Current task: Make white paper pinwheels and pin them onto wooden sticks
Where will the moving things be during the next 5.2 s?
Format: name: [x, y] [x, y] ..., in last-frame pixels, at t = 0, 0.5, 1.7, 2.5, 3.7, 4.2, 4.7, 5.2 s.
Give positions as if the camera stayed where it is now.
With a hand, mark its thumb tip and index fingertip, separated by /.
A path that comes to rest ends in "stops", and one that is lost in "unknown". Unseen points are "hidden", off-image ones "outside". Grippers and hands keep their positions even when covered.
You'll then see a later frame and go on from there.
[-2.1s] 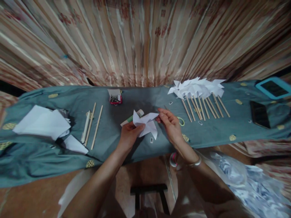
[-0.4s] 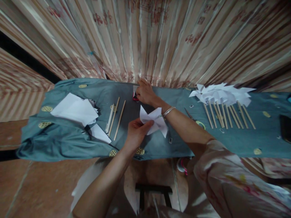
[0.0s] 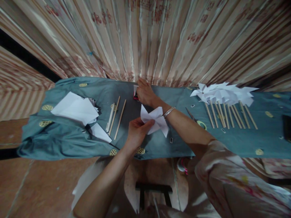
white paper pinwheel: [154, 121] [154, 120] [154, 120] [158, 120] [166, 113] [167, 113] [169, 112] [166, 113]
left hand: [156, 121]/[153, 121] [157, 121]/[154, 121] [157, 121]/[155, 122] [160, 122]/[157, 122] [168, 116]/[164, 113] [168, 116]/[164, 114] [172, 115]/[165, 114] [168, 116]/[164, 114]
right hand: [134, 93]/[135, 94] [135, 92]/[134, 94] [136, 91]/[134, 91] [167, 103]/[168, 105] [173, 127]/[172, 126] [170, 126]/[170, 126] [168, 128]/[165, 127] [170, 133]/[168, 134]

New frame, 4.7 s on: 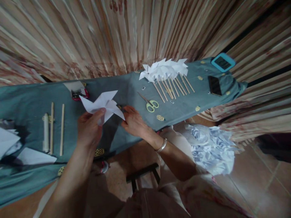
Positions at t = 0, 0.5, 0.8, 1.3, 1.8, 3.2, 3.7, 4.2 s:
white paper pinwheel: [104, 106] [103, 108] [105, 109] [108, 110] [107, 109] [119, 114] stops
left hand: [109, 109]/[102, 110] [106, 111]/[101, 110] [107, 112]/[103, 110] [109, 113]/[106, 112] [108, 112]/[107, 110] [122, 116]/[120, 115] stops
right hand: [123, 120]/[121, 120] [127, 124]/[125, 126] [126, 122]/[126, 124] [125, 126]/[126, 130] [127, 127]/[126, 132] [124, 117]/[124, 117] stops

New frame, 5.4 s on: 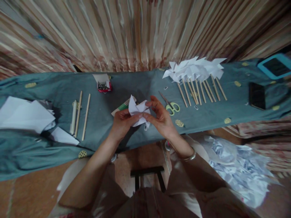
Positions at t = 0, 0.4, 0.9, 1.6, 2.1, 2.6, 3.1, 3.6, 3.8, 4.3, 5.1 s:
right hand: [143, 115]/[146, 106] [143, 115]/[151, 96] [144, 114]/[150, 100] [143, 113]/[150, 101] [144, 113]/[150, 103] [143, 113]/[149, 105] [143, 113]/[149, 106] [144, 112]/[149, 105] [144, 113]/[149, 105] [144, 114]/[147, 106] [141, 114]/[144, 108]

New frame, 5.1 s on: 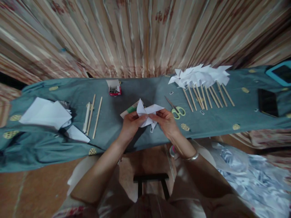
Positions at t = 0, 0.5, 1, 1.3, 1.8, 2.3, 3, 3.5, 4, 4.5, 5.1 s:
white paper pinwheel: [148, 114] [145, 116] [146, 115] [150, 115] [152, 114] [152, 114] [154, 121] [153, 132] [158, 138] stops
wooden stick: [97, 117] [97, 117] [97, 117] [97, 117] [98, 116] [100, 115] [122, 126] [142, 136] [150, 141] stops
metal thumbtack: [148, 115] [145, 117] [147, 115] [151, 115] [153, 114] [153, 114] [155, 121] hidden hidden hidden hidden
left hand: [150, 115]/[147, 114] [147, 119]/[145, 115] [146, 116]/[144, 114] [122, 104]/[124, 106] [103, 110]/[100, 101] [102, 109]/[103, 102] [130, 117]/[129, 114] [151, 131]/[148, 127] [158, 137]/[153, 136] [160, 138]/[155, 136] [161, 140]/[154, 138]
right hand: [149, 115]/[151, 110] [145, 117]/[149, 114] [147, 116]/[151, 112] [151, 116]/[155, 111] [153, 116]/[157, 111] [153, 116]/[158, 112] [157, 123]/[161, 119] [162, 132]/[159, 132] [168, 137]/[166, 135] stops

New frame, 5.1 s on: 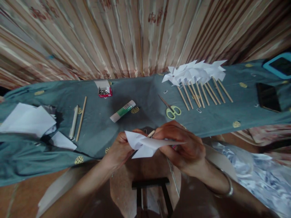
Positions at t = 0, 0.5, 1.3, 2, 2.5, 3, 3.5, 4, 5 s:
white paper pinwheel: [146, 144] [147, 143] [147, 126] [140, 139] [142, 139] stops
wooden stick: [140, 146] [140, 145] [137, 161] [144, 178] [146, 175] [144, 175] stops
metal thumbtack: hidden hidden [147, 125] [140, 139] [142, 138] stops
left hand: [150, 146]/[144, 143] [149, 145]/[145, 142] [149, 141]/[145, 136] [144, 150]/[141, 150] [145, 149]/[143, 151] [146, 152]/[145, 153] stops
right hand: [160, 143]/[155, 140] [160, 140]/[155, 139] [147, 128]/[148, 120] [141, 145]/[138, 138] [144, 140]/[141, 138] [145, 140]/[141, 137] [144, 142]/[141, 138] [143, 143]/[142, 139] [145, 141]/[144, 139]

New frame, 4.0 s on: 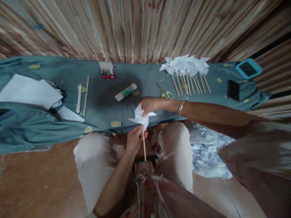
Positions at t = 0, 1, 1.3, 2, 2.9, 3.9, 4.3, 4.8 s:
white paper pinwheel: [142, 116] [142, 116] [142, 116] [141, 117] [145, 95] [138, 73] [142, 76] [148, 79]
wooden stick: [144, 139] [143, 139] [139, 140] [142, 139] [144, 121] [142, 96] [142, 97] [145, 98]
metal thumbtack: [142, 116] [142, 116] [142, 116] [142, 117] [145, 95] [138, 73] [142, 76] [148, 78]
left hand: [146, 126]/[144, 127] [145, 126]/[144, 127] [143, 126]/[143, 127] [144, 126]/[144, 127] [148, 107]/[147, 108] [144, 88]/[142, 90] [146, 91]/[142, 92] [151, 92]/[146, 94]
right hand: [142, 119]/[141, 116] [143, 118]/[142, 116] [143, 117]/[142, 117] [141, 120]/[141, 117] [162, 80]/[155, 85] [139, 101]/[140, 104] [161, 81]/[159, 88] [161, 77]/[160, 83]

